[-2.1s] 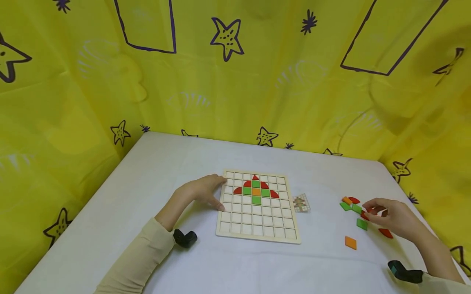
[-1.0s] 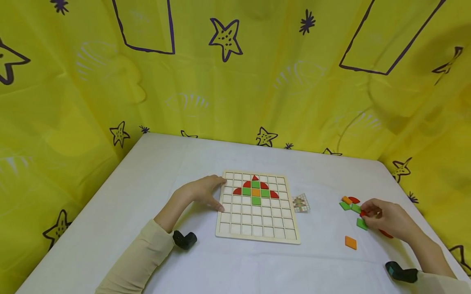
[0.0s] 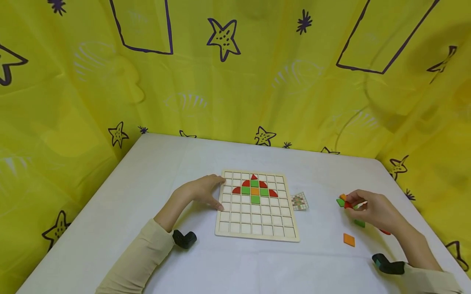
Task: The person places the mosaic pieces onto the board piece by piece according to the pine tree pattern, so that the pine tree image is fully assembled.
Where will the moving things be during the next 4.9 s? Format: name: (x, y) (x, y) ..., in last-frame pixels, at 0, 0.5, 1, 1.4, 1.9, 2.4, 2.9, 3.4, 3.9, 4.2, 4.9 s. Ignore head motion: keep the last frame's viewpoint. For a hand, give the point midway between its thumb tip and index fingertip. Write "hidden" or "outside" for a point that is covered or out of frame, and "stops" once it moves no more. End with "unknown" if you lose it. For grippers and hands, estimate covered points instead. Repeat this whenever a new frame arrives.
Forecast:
red quarter-circle mosaic piece: (348, 205) (336, 200) (325, 197) (316, 196) (303, 194) (281, 196) (266, 199) stops
right hand: (350, 209) (339, 204) (327, 202) (320, 200) (306, 198) (284, 200) (270, 203) (268, 203) (265, 203) (264, 203) (280, 203)

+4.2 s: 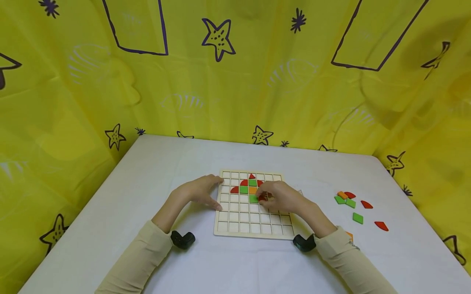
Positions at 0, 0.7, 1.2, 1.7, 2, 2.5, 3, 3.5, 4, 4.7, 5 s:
right hand: (262, 202) (278, 202) (301, 201) (324, 203) (338, 203) (360, 210) (378, 223) (383, 230) (384, 230) (379, 225) (376, 229)

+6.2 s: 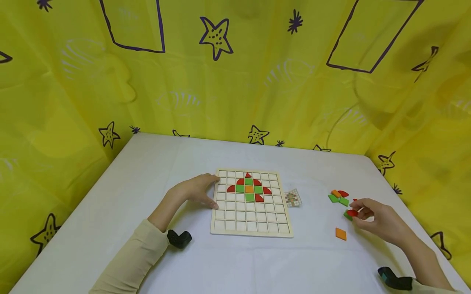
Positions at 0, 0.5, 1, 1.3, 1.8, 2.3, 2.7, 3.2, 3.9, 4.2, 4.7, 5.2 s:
red quarter-circle mosaic piece: (352, 213) (335, 205) (321, 200) (312, 198) (300, 194) (289, 190) (279, 188) (266, 189) (244, 196) (241, 197) stops
right hand: (356, 216) (340, 210) (325, 205) (317, 202) (306, 198) (294, 194) (284, 192) (270, 192) (249, 200) (246, 200) stops

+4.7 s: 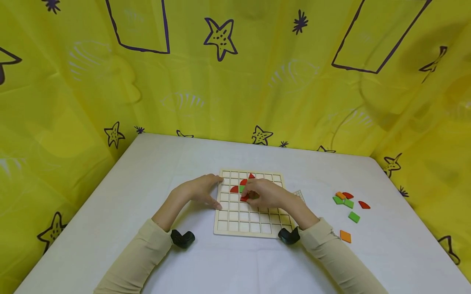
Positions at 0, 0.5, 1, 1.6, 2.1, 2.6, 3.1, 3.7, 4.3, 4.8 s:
right hand: (248, 201) (247, 201) (255, 199) (279, 195) (298, 193) (321, 195) (339, 207) (348, 229) (350, 240) (349, 238)

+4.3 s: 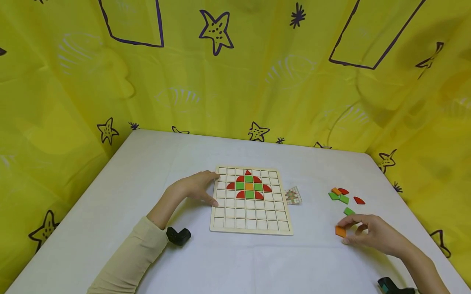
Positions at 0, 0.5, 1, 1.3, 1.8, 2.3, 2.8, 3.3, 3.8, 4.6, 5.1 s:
orange square mosaic piece: (340, 231) (340, 231) (338, 229) (333, 223) (319, 211) (303, 203) (290, 199) (275, 199) (259, 201) (251, 204) (251, 204)
right hand: (345, 235) (344, 234) (342, 232) (339, 226) (324, 215) (308, 207) (294, 203) (279, 203) (263, 205) (256, 206) (254, 206)

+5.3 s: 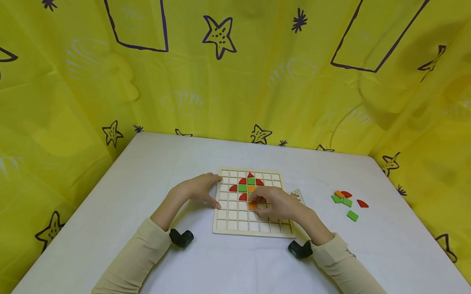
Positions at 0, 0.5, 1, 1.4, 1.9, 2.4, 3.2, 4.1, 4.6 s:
right hand: (256, 208) (271, 204) (294, 189) (309, 185) (326, 187) (344, 192) (352, 203) stops

